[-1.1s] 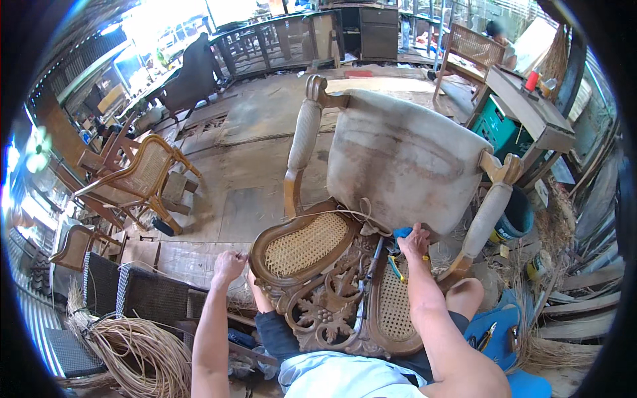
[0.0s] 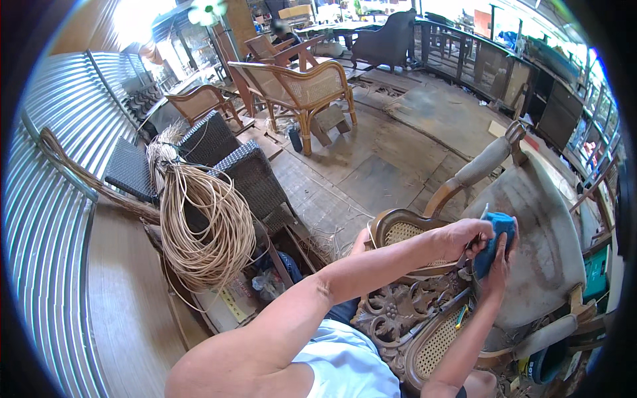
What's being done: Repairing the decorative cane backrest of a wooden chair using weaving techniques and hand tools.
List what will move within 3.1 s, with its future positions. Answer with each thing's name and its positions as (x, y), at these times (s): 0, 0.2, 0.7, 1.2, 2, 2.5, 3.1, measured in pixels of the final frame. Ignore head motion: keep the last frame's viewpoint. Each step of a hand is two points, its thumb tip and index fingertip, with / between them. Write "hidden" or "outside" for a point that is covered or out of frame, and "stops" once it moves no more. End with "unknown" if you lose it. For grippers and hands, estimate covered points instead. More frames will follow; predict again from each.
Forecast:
blue cloth: (495, 239) (489, 231) (495, 222) (471, 245) (503, 234) (509, 236) outside
small knife with a light blue handle: (482, 219) (485, 209) (474, 172) (481, 185) (491, 208) (483, 205) hidden
long thin cane strip: (428, 268) (437, 265) (438, 228) (451, 249) (436, 277) (446, 246) (467, 242)
left hand: (492, 237)/(484, 241) (501, 220)/(489, 231) (490, 183)/(478, 194) (493, 205)/(484, 209) (494, 228)/(488, 231) (508, 189)/(488, 202) (332, 90)/(322, 89)
right hand: (506, 235)/(508, 222) (505, 236)/(501, 211) (477, 231)/(504, 199) (463, 250)/(461, 227) (488, 240)/(498, 221) (516, 252)/(518, 247) outside

